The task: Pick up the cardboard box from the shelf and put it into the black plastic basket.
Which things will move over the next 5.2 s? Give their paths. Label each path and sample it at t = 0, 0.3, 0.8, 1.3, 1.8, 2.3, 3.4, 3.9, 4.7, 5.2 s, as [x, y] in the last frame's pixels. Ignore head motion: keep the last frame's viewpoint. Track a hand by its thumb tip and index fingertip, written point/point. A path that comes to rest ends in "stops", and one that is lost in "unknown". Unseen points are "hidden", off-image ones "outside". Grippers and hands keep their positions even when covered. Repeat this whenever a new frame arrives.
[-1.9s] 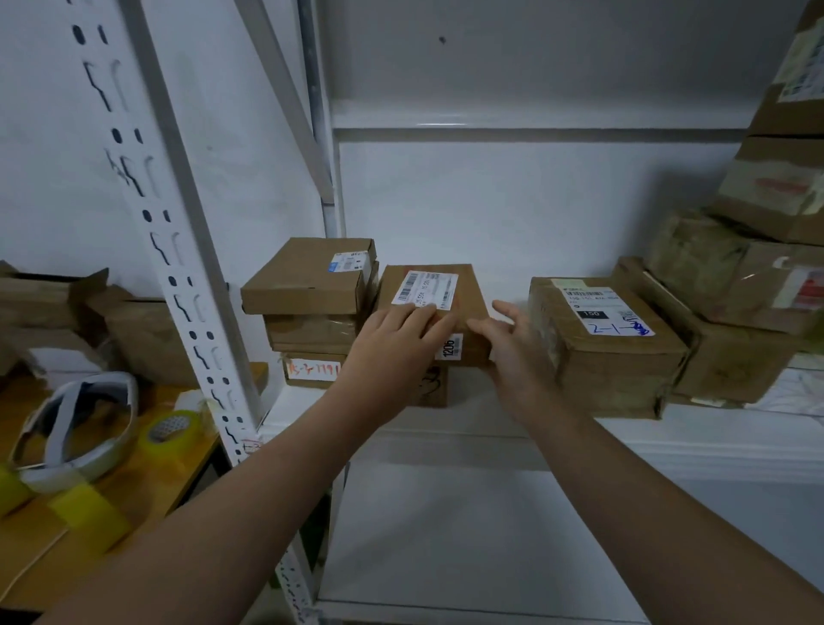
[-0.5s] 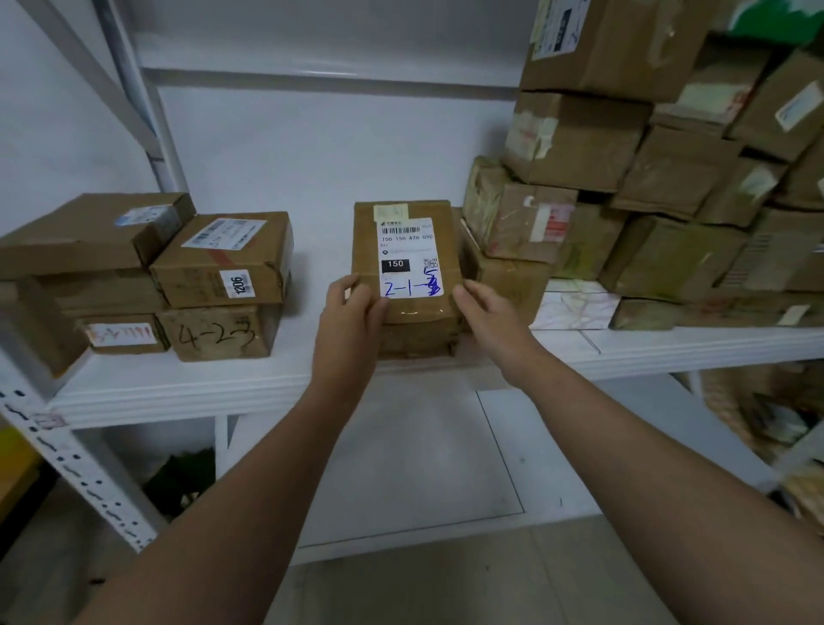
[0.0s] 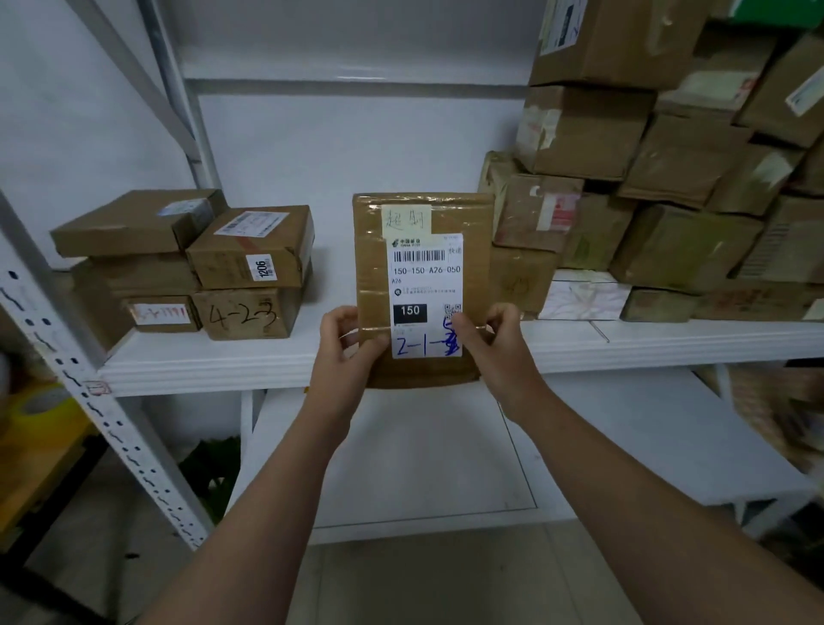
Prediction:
taped cardboard box marked 150 and 2-1-5: [422, 290] [425, 295] [419, 294] [428, 311] [582, 438] outside outside outside outside outside
left hand: [388, 328]/[365, 308] [386, 317]/[360, 292] [361, 308]/[369, 284] [365, 319]/[385, 317] [523, 429]/[525, 406] outside outside outside outside outside
right hand: [452, 311]/[477, 316] [466, 313]/[481, 284] [492, 309]/[484, 285] [499, 330]/[497, 305] [664, 490]/[653, 451] outside outside outside outside outside

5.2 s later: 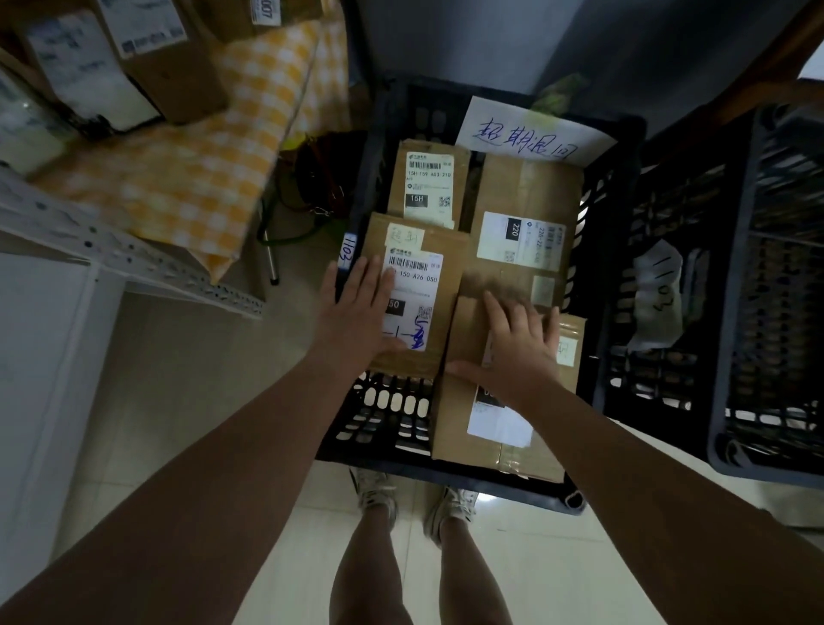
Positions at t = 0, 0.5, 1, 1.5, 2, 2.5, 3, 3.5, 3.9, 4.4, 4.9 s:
left hand: [410, 337]/[386, 257] [397, 309]/[382, 247] unknown
right hand: [447, 359]/[493, 285] [458, 314]/[472, 260] unknown

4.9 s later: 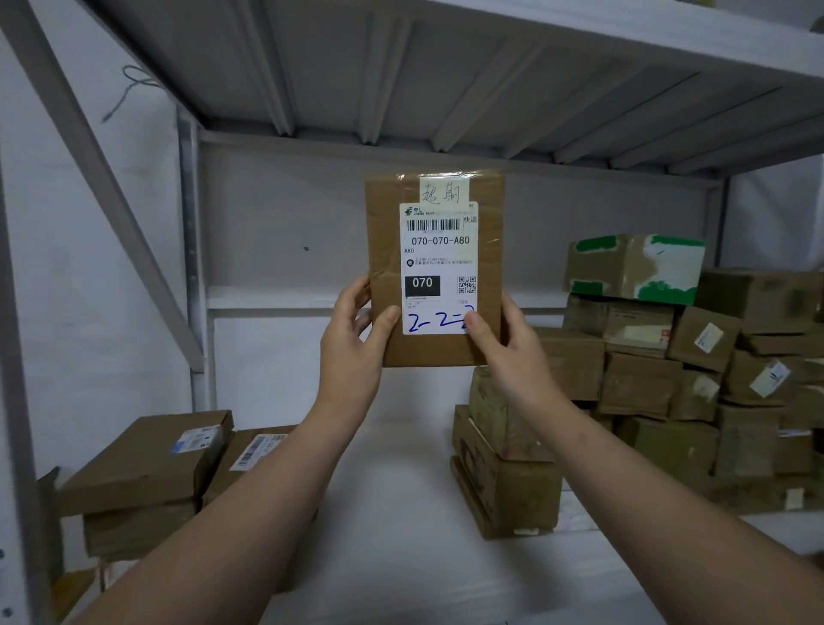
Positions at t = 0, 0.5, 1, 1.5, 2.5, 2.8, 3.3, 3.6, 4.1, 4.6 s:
cardboard box marked 070 and 2-2-2: [434, 268] [436, 276] [590, 362] outside outside outside outside outside outside outside
left hand: [392, 304]/[376, 272] [390, 315]/[370, 281] [536, 406]/[503, 359] outside outside outside outside outside outside outside
right hand: [463, 312]/[471, 282] [466, 322]/[476, 287] [620, 428]/[626, 386] outside outside outside outside outside outside outside

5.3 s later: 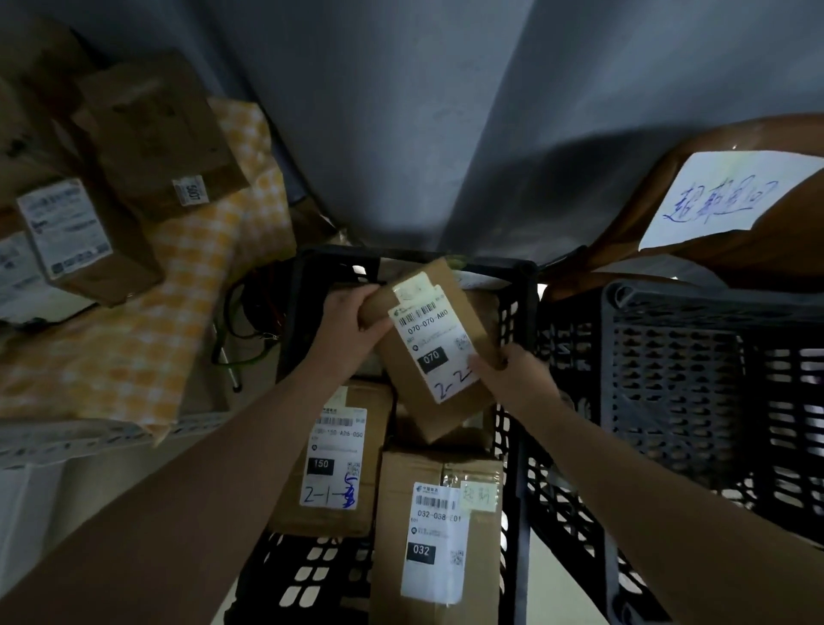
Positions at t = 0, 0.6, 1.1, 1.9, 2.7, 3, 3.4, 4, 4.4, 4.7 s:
cardboard box marked 070 and 2-2-2: [431, 348] [462, 387] [468, 393] [468, 393] hidden hidden hidden hidden hidden hidden
left hand: [390, 318]/[377, 285] [438, 381]/[418, 326] [396, 384]/[388, 329] unknown
right hand: [470, 354]/[490, 360] [484, 404]/[490, 361] [494, 397]/[499, 356] unknown

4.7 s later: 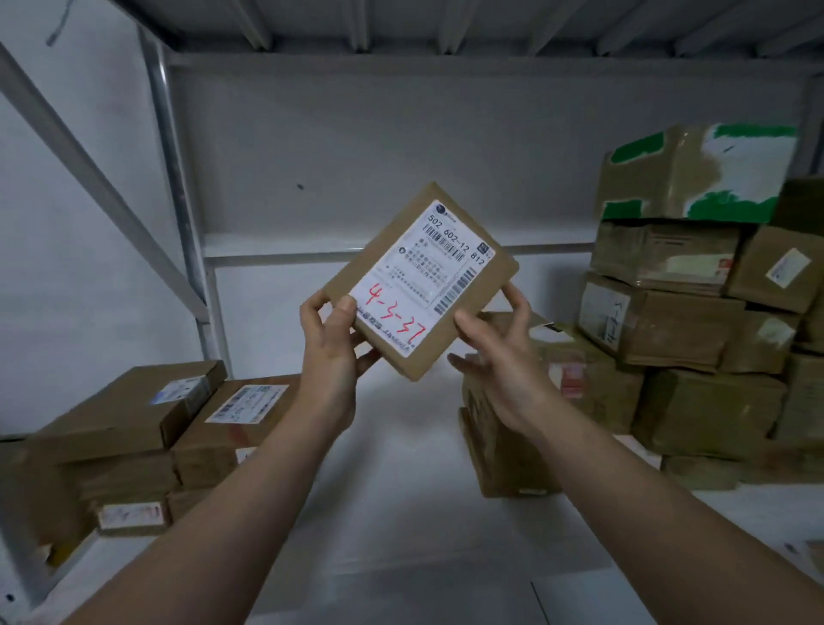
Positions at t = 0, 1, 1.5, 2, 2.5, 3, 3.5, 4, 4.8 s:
cardboard box marked 4-3-37 in red: [420, 281] [365, 329] [270, 328] [234, 377] stops
worn cardboard box with red stickers: [547, 367] [547, 367] [547, 367] [547, 367] [547, 367] [547, 367] [532, 362] [487, 351] [485, 378]
left hand: [349, 296]/[348, 289] [312, 358]/[300, 318] [219, 356]/[227, 320] [226, 408]/[206, 360] [277, 386]/[272, 353] [500, 401]/[488, 355] [571, 380]/[533, 342] [497, 358]/[445, 357] [444, 357]/[416, 314]
right hand: [446, 317]/[489, 273] [380, 354]/[415, 298] [276, 364]/[286, 310] [239, 399]/[257, 345] [325, 384]/[323, 349] [560, 394]/[555, 367] [589, 406]/[584, 367] [535, 391]/[528, 360] [544, 377]/[553, 337]

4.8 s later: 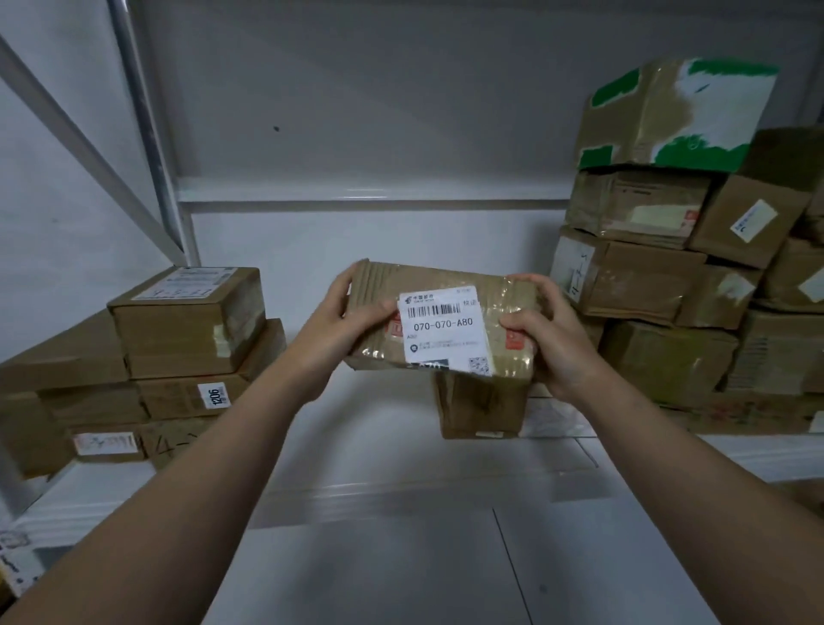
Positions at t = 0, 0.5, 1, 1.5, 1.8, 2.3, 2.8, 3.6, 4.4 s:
worn cardboard box with red stickers: [440, 322] [430, 302] [375, 265] [196, 200] [296, 308] [293, 409] [301, 405] stops
long narrow cardboard box with white label: [480, 403] [480, 403] [480, 403] [480, 403] [480, 403] [480, 403] [480, 403] [478, 362] [447, 320]
left hand: [392, 296]/[373, 256] [348, 286]/[354, 262] [245, 206]/[274, 230] [140, 286]/[165, 233] [202, 385]/[195, 321] [227, 468]/[226, 411] [310, 434]/[312, 390] [469, 366]/[458, 368] [434, 363]/[417, 357]
right hand: [493, 320]/[506, 282] [499, 273]/[505, 246] [407, 353]/[441, 232] [179, 286]/[265, 203] [250, 355]/[334, 300] [275, 437]/[312, 397] [358, 405]/[370, 379] [502, 372]/[505, 373] [478, 372]/[488, 330]

